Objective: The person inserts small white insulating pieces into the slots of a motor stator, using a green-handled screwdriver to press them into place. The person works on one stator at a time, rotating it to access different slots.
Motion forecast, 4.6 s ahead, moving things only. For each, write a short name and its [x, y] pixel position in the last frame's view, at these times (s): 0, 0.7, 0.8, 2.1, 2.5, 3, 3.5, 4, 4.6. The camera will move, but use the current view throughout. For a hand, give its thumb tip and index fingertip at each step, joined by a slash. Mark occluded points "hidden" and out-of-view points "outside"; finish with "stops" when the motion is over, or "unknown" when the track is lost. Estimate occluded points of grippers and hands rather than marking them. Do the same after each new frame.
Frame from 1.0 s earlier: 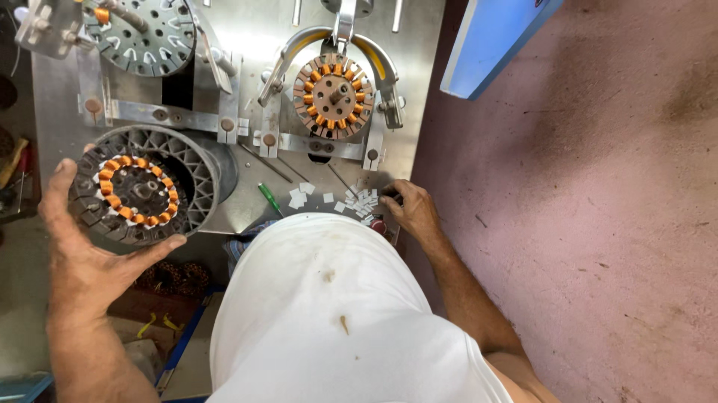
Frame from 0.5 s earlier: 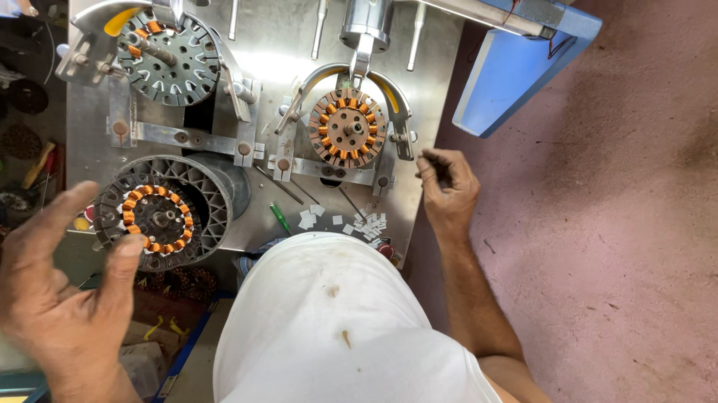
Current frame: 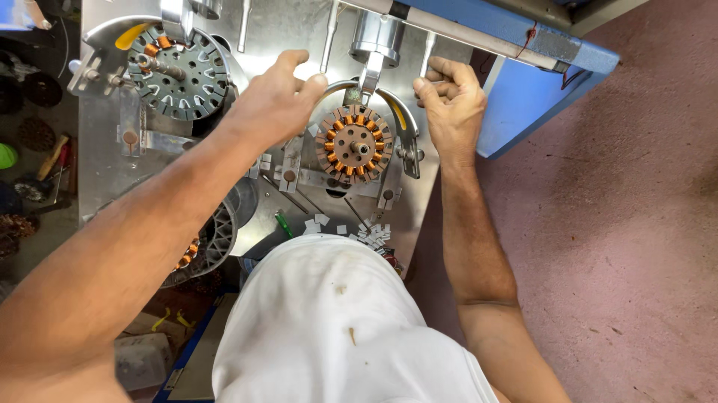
thin copper wire: hidden hidden hidden [360, 215] [380, 238] [386, 245] [404, 201] [368, 79] [361, 169]
left hand: [320, 80]/[300, 55] [369, 51]/[360, 31] [352, 80]/[352, 54] [362, 244]/[354, 232] [371, 263]/[372, 250] [332, 257]/[342, 264] [319, 235]/[325, 240] [361, 292]/[364, 284] [375, 321]/[376, 313]
right hand: [420, 80]/[434, 60] [421, 83]/[436, 69] [417, 86]/[428, 72] [364, 206]/[369, 206] [390, 240]/[394, 225] [414, 248]/[401, 238] [412, 191]/[407, 201] [380, 66]/[383, 48] [378, 176]/[364, 179]

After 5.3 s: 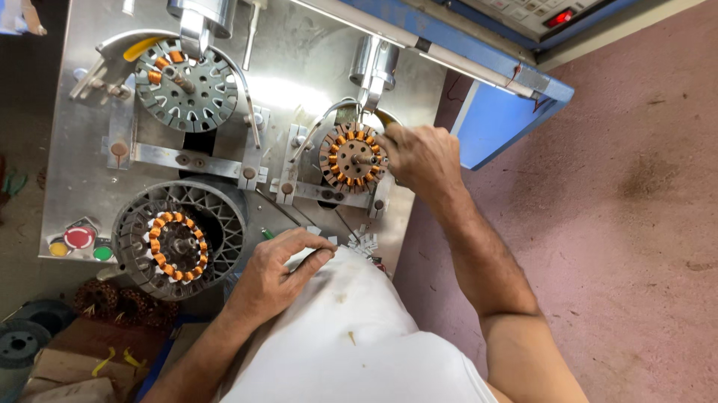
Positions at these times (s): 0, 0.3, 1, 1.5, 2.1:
left hand: [330, 255]/[330, 248] [326, 247]/[326, 239] [322, 249]/[324, 240] [318, 263]/[320, 252] [316, 278]/[317, 265]
right hand: [378, 139]/[391, 155] [388, 156]/[396, 170] [376, 162]/[385, 184] [395, 157]/[403, 176] [382, 146]/[401, 172]

